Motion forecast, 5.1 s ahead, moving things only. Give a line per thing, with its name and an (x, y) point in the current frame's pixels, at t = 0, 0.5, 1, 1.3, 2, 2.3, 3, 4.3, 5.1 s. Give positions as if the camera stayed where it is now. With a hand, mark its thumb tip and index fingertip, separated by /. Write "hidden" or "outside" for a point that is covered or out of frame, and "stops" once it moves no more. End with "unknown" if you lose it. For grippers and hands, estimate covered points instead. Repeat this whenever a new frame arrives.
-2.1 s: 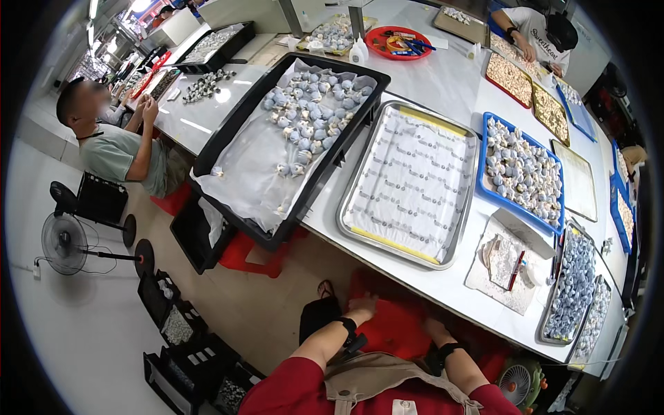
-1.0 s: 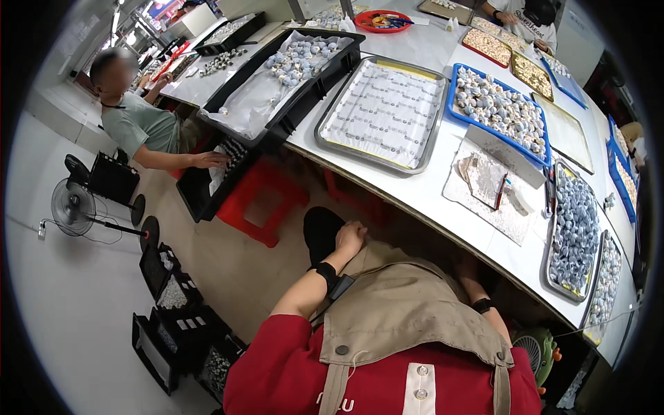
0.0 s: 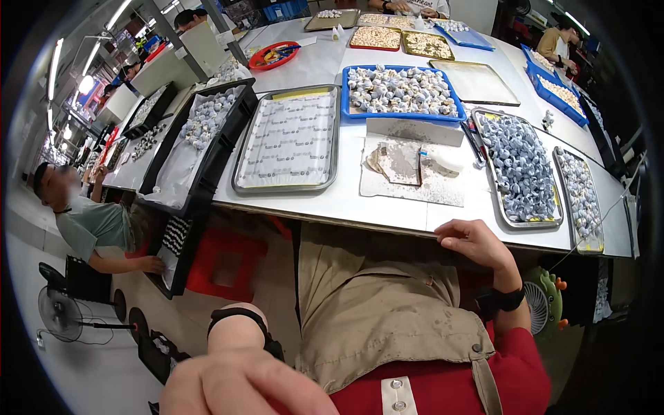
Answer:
white glue bottle with blue nozzle: (445, 164) (445, 164) (443, 164) (444, 168) (454, 184) (455, 198) (455, 188) (446, 191) (447, 190)
small blue and cream figurine head: hidden hidden hidden (316, 156) (393, 199) (398, 206) (398, 197) (404, 213) (401, 209)
left hand: outside (343, 108)/(345, 103) (350, 105)/(356, 97) (315, 161)/(318, 149) (396, 203)/(400, 193) (400, 213)/(399, 199) (404, 205)/(401, 190) (407, 221)/(406, 207) (405, 214)/(404, 203)
right hand: (444, 242)/(439, 233) (450, 176)/(450, 165) (450, 175)/(455, 159) (447, 175)/(455, 161) (454, 192)/(458, 186) (457, 202)/(458, 198) (459, 187)/(460, 184) (442, 204)/(456, 194) (443, 202)/(458, 192)

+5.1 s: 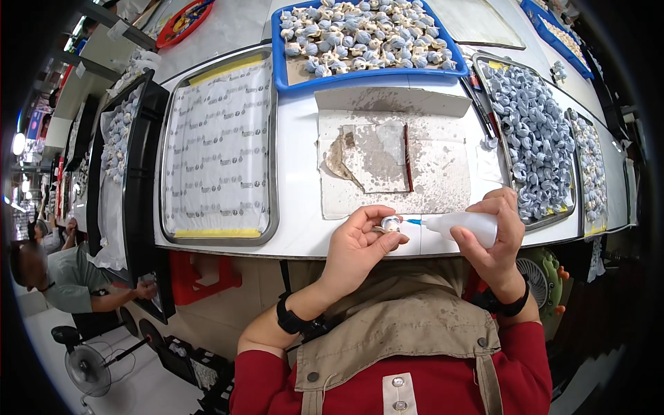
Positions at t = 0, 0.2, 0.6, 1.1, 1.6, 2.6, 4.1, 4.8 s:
white glue bottle with blue nozzle: (463, 227) (462, 226) (459, 224) (446, 168) (446, 159) stops
small blue and cream figurine head: (390, 224) (389, 223) (386, 221) (383, 219) (387, 221) (444, 261) (441, 265) (415, 234)
small blue figurine hair piece: hidden hidden hidden hidden hidden (437, 247) (435, 242) (411, 231)
right hand: (452, 226)/(474, 215) (450, 227)/(472, 215) (445, 224)/(467, 213) (456, 160)/(462, 158) (518, 116)/(522, 114) (448, 259)/(456, 249) (444, 254)/(452, 243) (423, 241)/(434, 237)

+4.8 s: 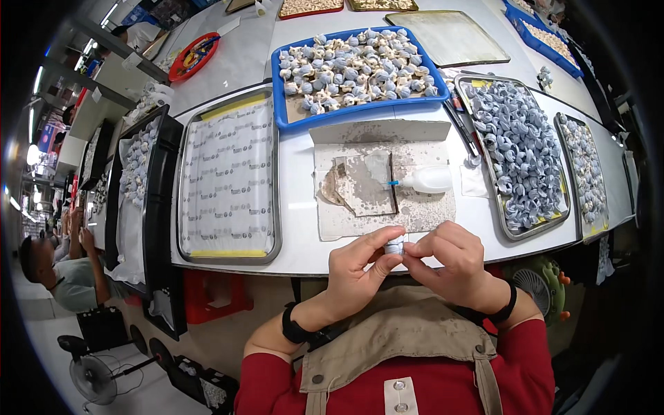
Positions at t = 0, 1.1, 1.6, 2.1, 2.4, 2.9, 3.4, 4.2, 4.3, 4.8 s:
white glue bottle with blue nozzle: (427, 181) (427, 181) (427, 181) (427, 181) (427, 181) (429, 185) (456, 214) (450, 238) (452, 237) (453, 231)
small blue and cream figurine head: (393, 247) (405, 266) (407, 267) (300, 214) (258, 197) (204, 174) stops
small blue and cream figurine head: hidden hidden hidden hidden hidden (335, 164) (392, 232) stops
small blue figurine hair piece: (394, 246) (406, 267) (407, 269) (300, 214) hidden hidden hidden hidden hidden hidden
left hand: (400, 257)/(398, 226) (409, 280)/(415, 250) (410, 280)/(420, 253) (307, 223)/(303, 205) (272, 121)/(270, 106) (350, 176)/(352, 155) (392, 239)/(396, 217) (397, 250)/(393, 225) (396, 250)/(394, 225) (393, 245)/(390, 223)
right hand: (407, 254)/(414, 250) (408, 277)/(391, 239) (409, 280)/(395, 244) (423, 221)/(420, 201) (442, 165)/(442, 154) (436, 195)/(438, 168) (455, 217)/(460, 204) (440, 243)/(459, 226) (441, 243)/(461, 226) (442, 237)/(461, 224)

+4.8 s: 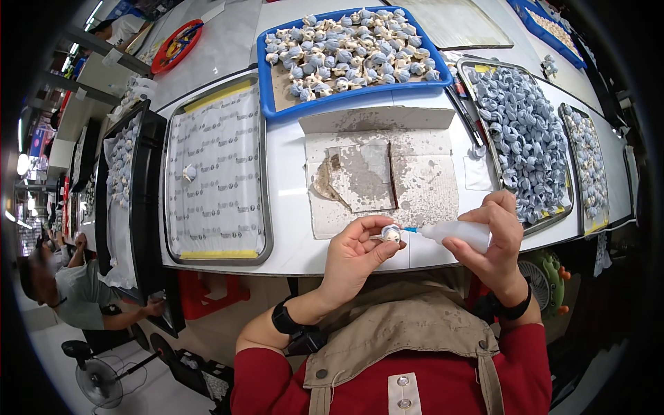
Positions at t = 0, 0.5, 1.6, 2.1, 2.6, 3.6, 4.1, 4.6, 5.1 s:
white glue bottle with blue nozzle: (459, 234) (436, 187) (431, 171) (431, 171) (431, 171) (431, 171) (431, 171) (434, 175) (460, 226)
small blue and cream figurine head: (391, 233) (380, 226) (408, 236) (405, 235) (406, 242) (413, 264) (285, 223) (193, 190) (193, 190)
small blue and cream figurine head: hidden hidden hidden hidden hidden hidden hidden (301, 93) (384, 235)
small blue figurine hair piece: hidden hidden (411, 233) (405, 233) (408, 241) (414, 265) hidden hidden hidden
left hand: (393, 244)/(390, 220) (383, 236)/(380, 211) (408, 251)/(408, 213) (411, 250)/(408, 215) (413, 253)/(413, 227) (407, 275)/(420, 253) (232, 179)/(224, 170) (303, 95)/(304, 79) (387, 245)/(388, 218)
right hand: (446, 239)/(467, 225) (449, 178)/(457, 173) (424, 245)/(421, 230) (418, 245)/(420, 236) (421, 248)/(426, 239) (412, 274)/(405, 241) (453, 180)/(456, 158) (437, 186)/(443, 158) (458, 228)/(465, 211)

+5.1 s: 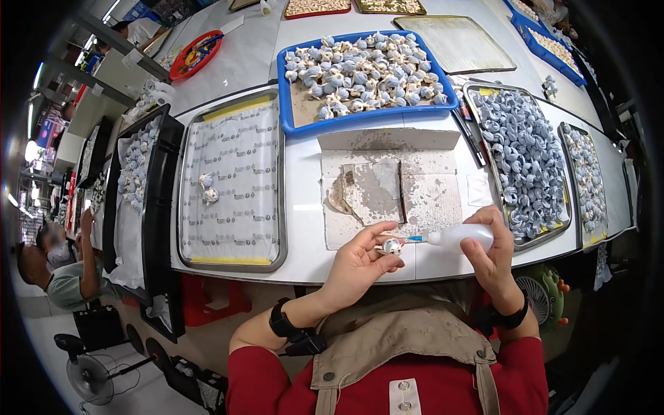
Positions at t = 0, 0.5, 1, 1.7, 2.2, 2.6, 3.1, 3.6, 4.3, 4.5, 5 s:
white glue bottle with blue nozzle: (464, 238) (456, 254) (458, 247) (440, 187) stops
small blue and cream figurine head: (392, 247) (393, 249) (392, 247) (385, 238) (416, 244) (418, 247) (413, 247) (413, 251) (416, 269) (407, 274) (282, 250)
small blue figurine hair piece: hidden hidden hidden hidden (455, 198) (420, 247) (414, 245) (413, 250) (418, 270) (407, 275) hidden
left hand: (395, 256)/(397, 231) (398, 264)/(398, 235) (395, 259)/(397, 234) (387, 249)/(390, 224) (415, 256)/(422, 231) (412, 250)/(420, 228) (416, 259)/(415, 230) (412, 259)/(418, 237) (418, 279)/(430, 257) (405, 286)/(414, 265) (317, 115)/(304, 108)
right hand: (461, 240)/(468, 225) (441, 259)/(465, 242) (446, 252)/(467, 236) (489, 168)/(496, 164) (465, 203)/(455, 191) (420, 259)/(414, 236) (426, 256)/(427, 249) (430, 256)/(430, 249) (419, 282)/(411, 243) (411, 283)/(402, 249) (447, 198)/(449, 180)

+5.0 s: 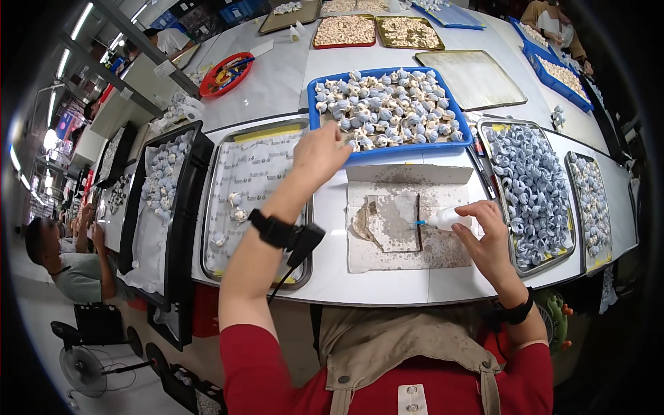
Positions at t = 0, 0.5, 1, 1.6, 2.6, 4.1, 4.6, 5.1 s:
white glue bottle with blue nozzle: (450, 219) (450, 224) (474, 266) (463, 270) (452, 225) stops
small blue and cream figurine head: (311, 267) (223, 236) stops
small blue and cream figurine head: hidden (359, 215) (407, 263) (405, 265) (412, 278) (419, 270) (422, 269) (430, 280)
small blue figurine hair piece: hidden hidden hidden hidden hidden hidden (423, 267) (430, 279)
left hand: (345, 146)/(334, 139) (359, 221)/(360, 201) (411, 275)/(410, 252) (410, 279)/(408, 255) (406, 292)/(413, 268) (427, 280)/(429, 254) (424, 283)/(427, 253) (427, 294)/(434, 268)
right hand: (459, 229)/(462, 212) (448, 231)/(455, 209) (464, 273)/(479, 258) (453, 276)/(469, 263) (475, 218)/(482, 214) (435, 281)/(429, 265) (432, 280)/(437, 270) (432, 293)/(431, 246)

